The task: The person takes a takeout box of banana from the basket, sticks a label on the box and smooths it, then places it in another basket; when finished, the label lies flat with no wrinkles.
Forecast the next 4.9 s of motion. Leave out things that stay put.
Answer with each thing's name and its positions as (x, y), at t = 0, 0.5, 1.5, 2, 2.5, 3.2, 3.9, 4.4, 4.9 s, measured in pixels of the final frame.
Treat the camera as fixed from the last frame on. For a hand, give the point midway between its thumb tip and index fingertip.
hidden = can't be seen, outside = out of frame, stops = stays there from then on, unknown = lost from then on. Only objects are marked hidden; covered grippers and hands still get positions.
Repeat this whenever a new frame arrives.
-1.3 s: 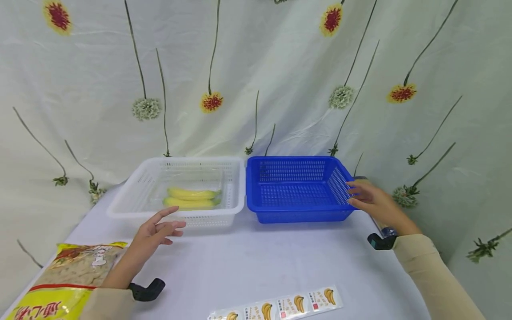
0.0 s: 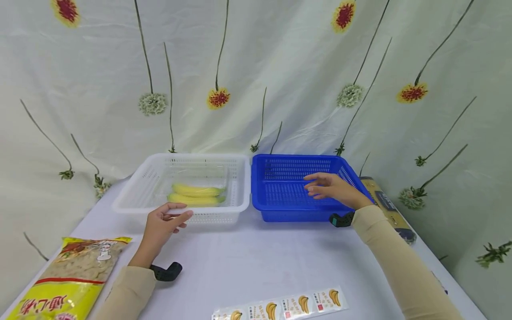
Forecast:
right hand: (296, 184) (279, 183) (250, 179) (239, 177) (227, 176) (211, 175) (209, 180) (208, 177) (212, 167)

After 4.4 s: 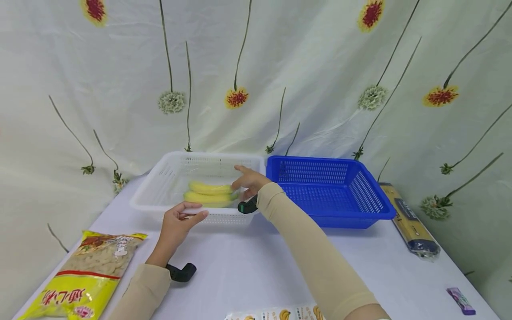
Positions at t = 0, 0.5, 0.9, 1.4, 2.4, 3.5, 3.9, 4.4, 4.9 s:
clear plastic box of bananas: (210, 185) (217, 180) (221, 176) (231, 169) (260, 177) (289, 202) (293, 215) (294, 239) (292, 257)
right hand: (223, 177) (227, 167) (233, 161) (248, 155) (283, 163) (318, 191) (327, 202) (330, 223) (325, 243)

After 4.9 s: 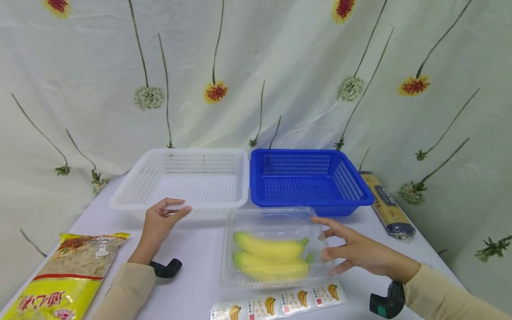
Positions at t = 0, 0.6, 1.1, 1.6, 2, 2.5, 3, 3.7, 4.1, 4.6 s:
left hand: (178, 205) (178, 205) (178, 205) (180, 207) (187, 230) (209, 274) (211, 307) (211, 313) (202, 312) (212, 315)
right hand: (306, 233) (300, 236) (297, 233) (300, 227) (294, 235) (274, 256) (251, 288) (223, 312) stops

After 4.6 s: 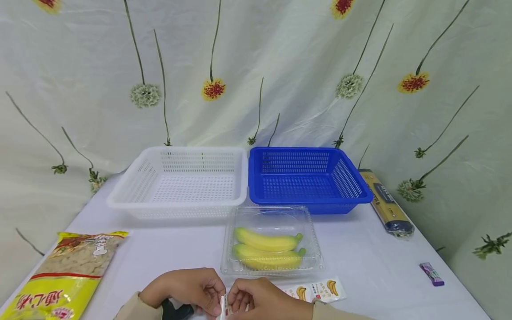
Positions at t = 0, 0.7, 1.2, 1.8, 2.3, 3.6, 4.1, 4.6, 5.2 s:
banana label sticker: (223, 307) (225, 313) (224, 313) (232, 297) (258, 295) (257, 273) (263, 254) (274, 229) (275, 229)
left hand: (211, 313) (211, 317) (208, 319) (199, 317) (202, 296) (228, 223) stops
right hand: (221, 310) (219, 313) (218, 313) (232, 304) (242, 297) (243, 273) (252, 248) (267, 228) (271, 225)

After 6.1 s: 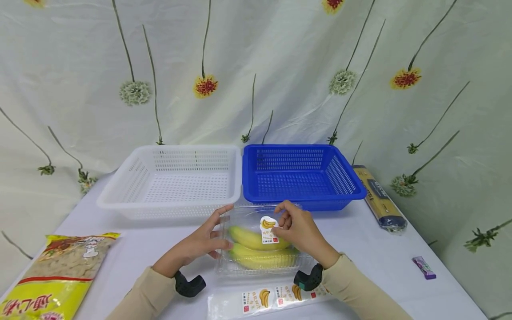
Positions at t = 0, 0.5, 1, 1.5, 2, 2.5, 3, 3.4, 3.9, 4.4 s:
clear plastic box of bananas: (265, 239) (265, 239) (265, 239) (265, 239) (265, 239) (265, 239) (265, 239) (265, 238) (268, 244) (278, 237)
banana label sticker: (270, 229) (270, 230) (269, 230) (269, 229) (269, 229) (269, 229) (269, 229) (269, 230) (274, 234) (283, 225)
right hand: (263, 223) (259, 229) (263, 220) (308, 186) (350, 169) (361, 180) (345, 181) stops

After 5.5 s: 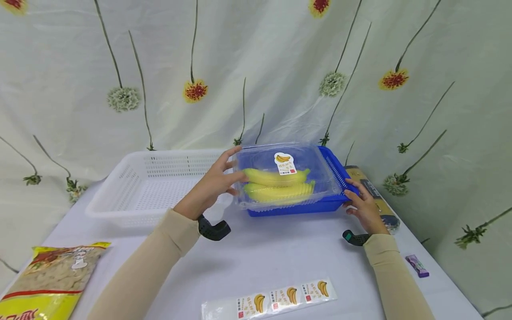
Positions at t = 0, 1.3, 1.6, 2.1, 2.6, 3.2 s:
banana label sticker: (285, 164) (291, 166) (291, 171) stops
left hand: (234, 160) (249, 160) (250, 162) (254, 163) (252, 166) (248, 176)

